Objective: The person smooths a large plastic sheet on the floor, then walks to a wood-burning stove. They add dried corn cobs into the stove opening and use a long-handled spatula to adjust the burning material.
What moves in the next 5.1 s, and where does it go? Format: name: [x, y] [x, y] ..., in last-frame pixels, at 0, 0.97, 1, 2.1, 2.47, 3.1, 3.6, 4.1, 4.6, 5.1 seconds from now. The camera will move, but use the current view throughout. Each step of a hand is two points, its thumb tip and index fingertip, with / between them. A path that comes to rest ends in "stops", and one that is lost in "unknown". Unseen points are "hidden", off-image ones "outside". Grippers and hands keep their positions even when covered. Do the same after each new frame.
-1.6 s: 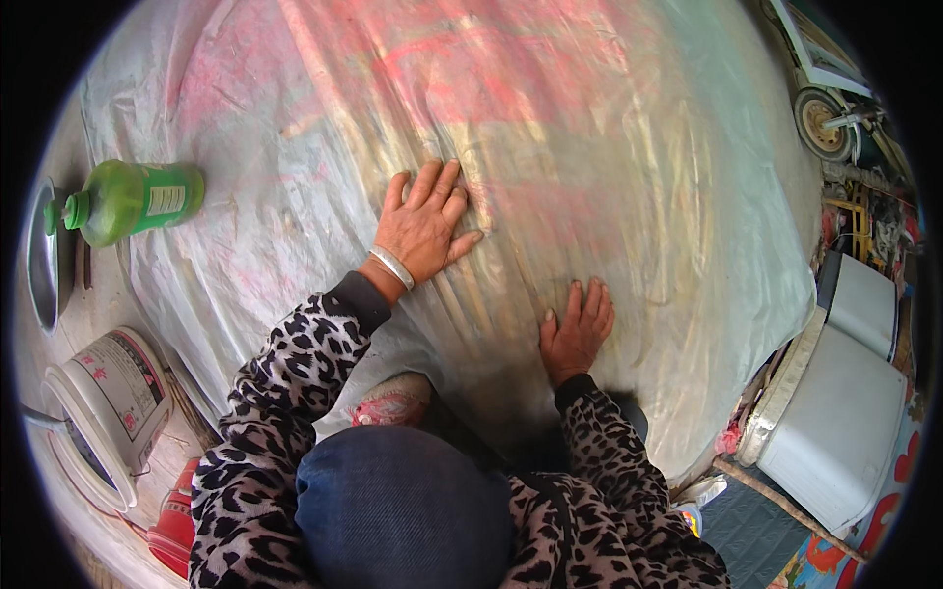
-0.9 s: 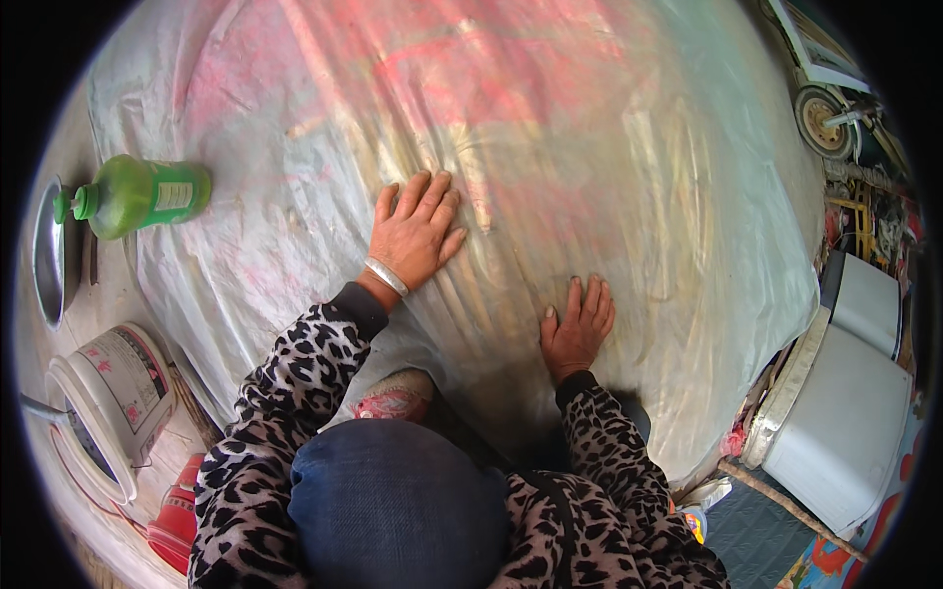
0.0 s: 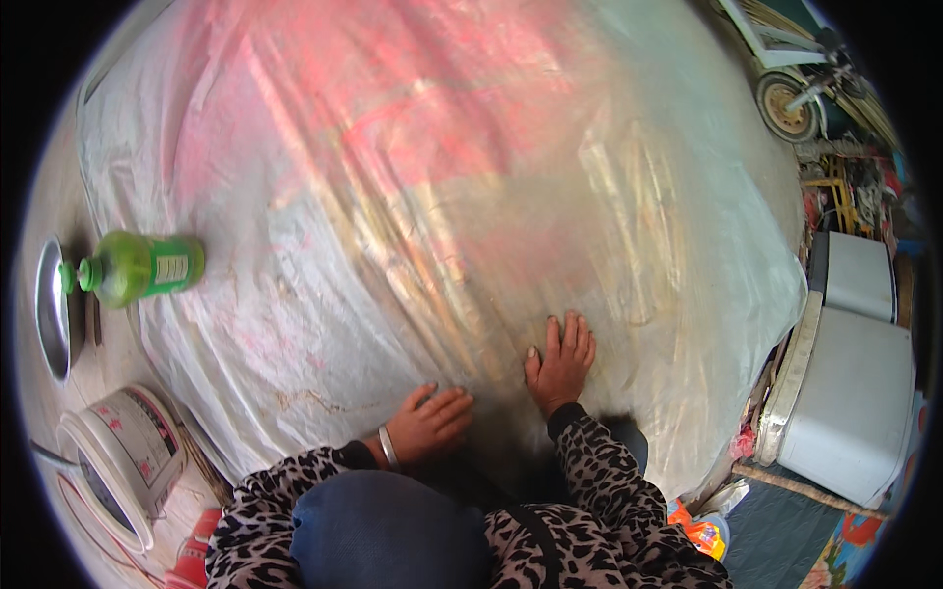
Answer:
large translucent plastic sheet: [442, 221] [397, 214] stops
left hand: [458, 437]/[468, 415] [465, 423]/[474, 406] [466, 422]/[475, 404] [470, 420]/[481, 404] [470, 417]/[482, 402] [470, 418]/[475, 408] [471, 423]/[482, 401] [465, 424]/[475, 409] stops
right hand: [532, 349]/[552, 318] [372, 429]/[336, 367] [319, 463]/[268, 397] outside/[274, 565] outside/[365, 551] outside/[371, 529] [480, 422]/[470, 406] [509, 461]/[522, 456] [506, 454]/[511, 447] [504, 456]/[515, 444]

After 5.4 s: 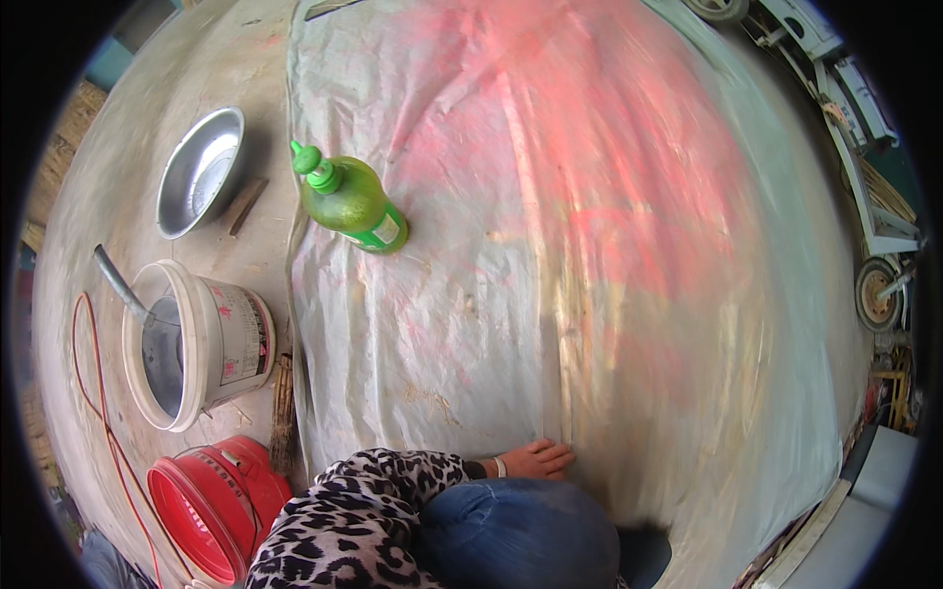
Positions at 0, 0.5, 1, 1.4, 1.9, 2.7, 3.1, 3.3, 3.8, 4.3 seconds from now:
large translucent plastic sheet: [560, 287] [560, 287] [560, 287] [571, 330] [576, 373] [576, 392] [606, 387] [640, 433] [624, 436] [613, 445]
left hand: [546, 483]/[554, 472] [546, 484]/[555, 474] [543, 485]/[556, 475] [537, 486]/[550, 472] [532, 479]/[549, 464] [528, 465]/[551, 454] [525, 454]/[550, 447] [551, 442]/[573, 444] [737, 538]/[753, 528] outside
right hand: [546, 524]/[559, 517] [546, 525]/[559, 518] [544, 530]/[557, 524] [550, 525]/[552, 522] [538, 520]/[541, 517] [529, 504]/[533, 504] [551, 540]/[553, 539] outside outside outside

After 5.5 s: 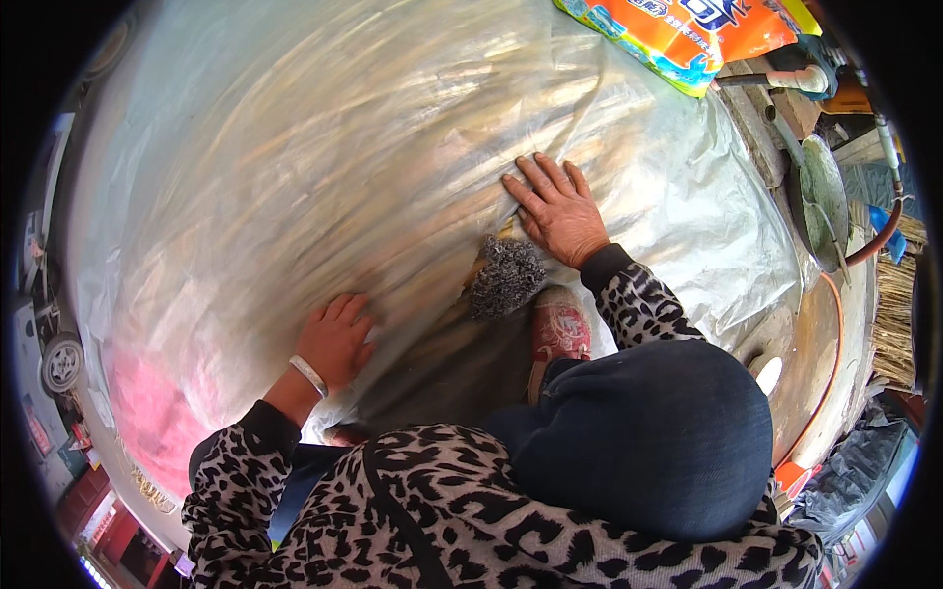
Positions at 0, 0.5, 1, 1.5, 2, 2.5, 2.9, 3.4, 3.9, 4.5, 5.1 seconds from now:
large translucent plastic sheet: [243, 287] [272, 265] [324, 238] [336, 224] [360, 219] [354, 223] [352, 227] [358, 245] [351, 236] [282, 218] [244, 249]
left hand: [367, 349]/[370, 320] [364, 347]/[369, 316] [357, 341]/[363, 311] [357, 335]/[361, 306] [353, 335]/[357, 307] [341, 331]/[348, 304] [344, 331]/[348, 304] [347, 333]/[353, 304] [350, 333]/[353, 304] [356, 338]/[358, 309] [355, 347]/[357, 316]
right hand: [523, 211]/[508, 176] [516, 213]/[506, 172] [523, 169]/[536, 128] [599, 152]/[627, 132] [635, 216]/[662, 197] [630, 242]/[655, 222] [637, 275]/[661, 256] [675, 215]/[701, 202] [672, 211]/[696, 202] [631, 139]/[649, 123] [567, 84]/[583, 58]

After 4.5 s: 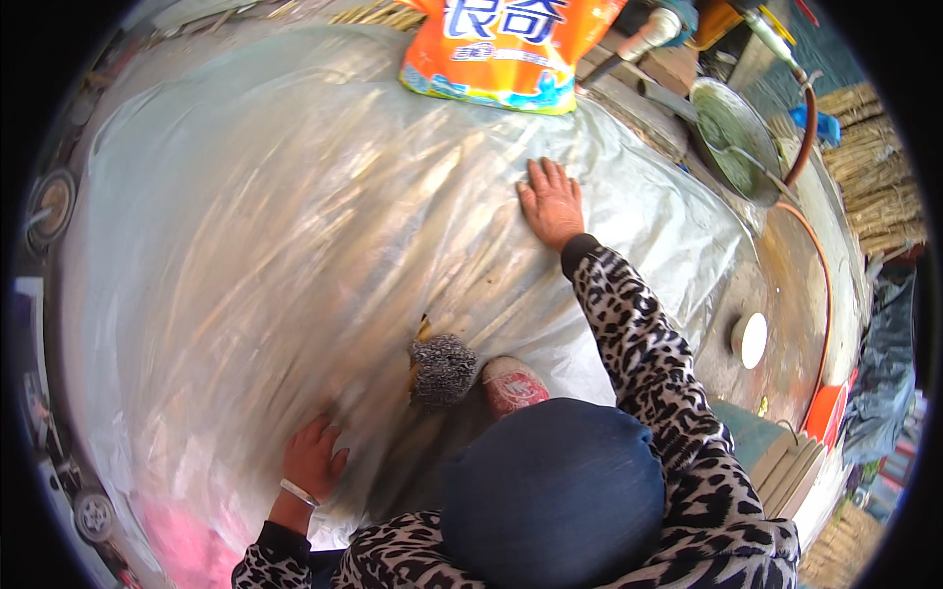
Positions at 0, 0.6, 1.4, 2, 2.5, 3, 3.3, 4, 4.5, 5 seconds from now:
large translucent plastic sheet: [243, 375] [223, 407] [266, 477] [271, 499] [286, 502] [283, 510] [276, 524] [297, 524] [292, 537] [291, 535]
left hand: [343, 456]/[336, 431] [345, 464]/[337, 437] [408, 497]/[404, 469] [340, 490]/[341, 466] [292, 573]/[285, 558] [387, 521]/[376, 508] [397, 515]/[394, 513] [411, 523]/[407, 522] [393, 537]/[384, 533] [379, 545]/[356, 541]
right hand: [520, 186]/[534, 161] [439, 165]/[445, 131] [374, 340]/[337, 322] [418, 404]/[367, 405] [387, 389]/[359, 396] [368, 354]/[337, 367] [329, 443]/[301, 456] [354, 478]/[351, 476] [358, 479]/[349, 480] [359, 495]/[350, 507]

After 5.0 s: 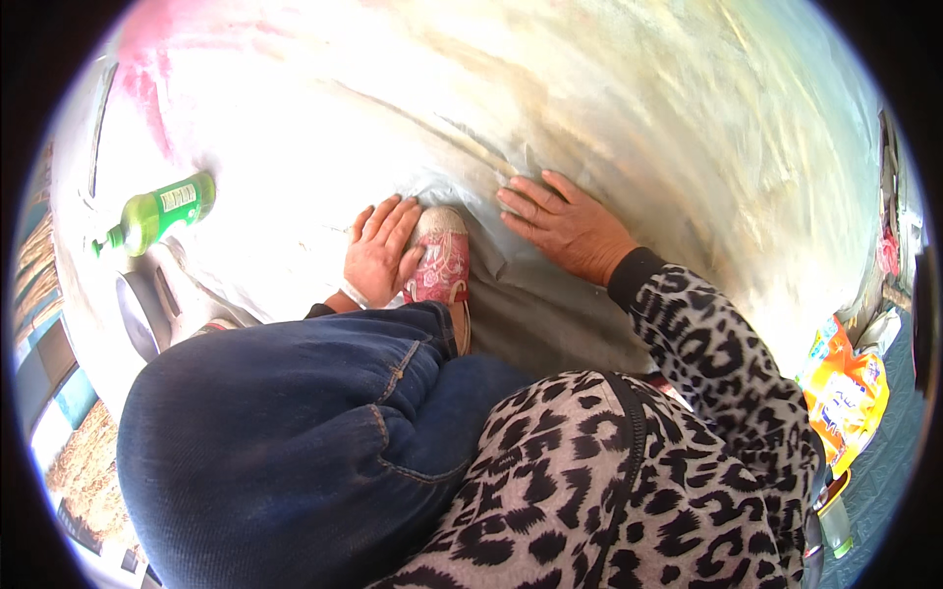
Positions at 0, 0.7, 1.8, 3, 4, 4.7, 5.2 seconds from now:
large translucent plastic sheet: [405, 88] [353, 59] [358, 53] [349, 62] [324, 63] [334, 62] [326, 62]
left hand: [423, 246]/[418, 206] [429, 177]/[414, 133] [450, 136]/[420, 94] [450, 123]/[407, 86] [401, 119]/[357, 100] [387, 115]/[348, 97] [385, 116]/[346, 100]
right hand: [542, 234]/[509, 212] [533, 231]/[512, 215] [518, 121]/[508, 65] [488, 115]/[477, 56] [411, 88]/[383, 44] [401, 118]/[373, 88] [384, 104]/[353, 81]

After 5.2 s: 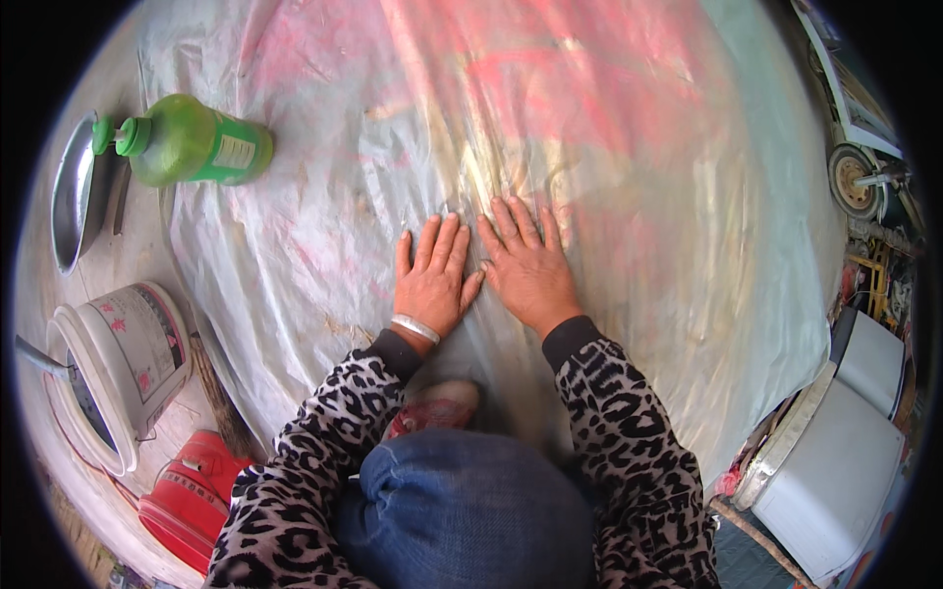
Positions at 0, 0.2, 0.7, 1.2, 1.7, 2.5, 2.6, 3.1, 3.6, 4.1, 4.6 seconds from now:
large translucent plastic sheet: [479, 169] [483, 165] [479, 154] [485, 151] [478, 154] [482, 147] [480, 145] [508, 180] [535, 185] [534, 197] [548, 203]
left hand: [478, 272]/[462, 225] [478, 271]/[462, 224] [478, 242]/[453, 191] [487, 178]/[462, 133] [485, 179]/[459, 135] [481, 181]/[454, 136] [478, 181]/[453, 135] [465, 176]/[443, 131] [455, 170]/[438, 127] [446, 165]/[430, 123] [441, 161]/[427, 121]
right hand: [487, 264]/[485, 219] [487, 257]/[485, 211] [519, 202]/[529, 156] [538, 163]/[554, 109] [559, 139]/[582, 101] [533, 110]/[555, 72] [532, 111]/[554, 72] [587, 155]/[615, 134] [665, 190]/[698, 174] [663, 210]/[693, 192] [710, 222]/[730, 221]

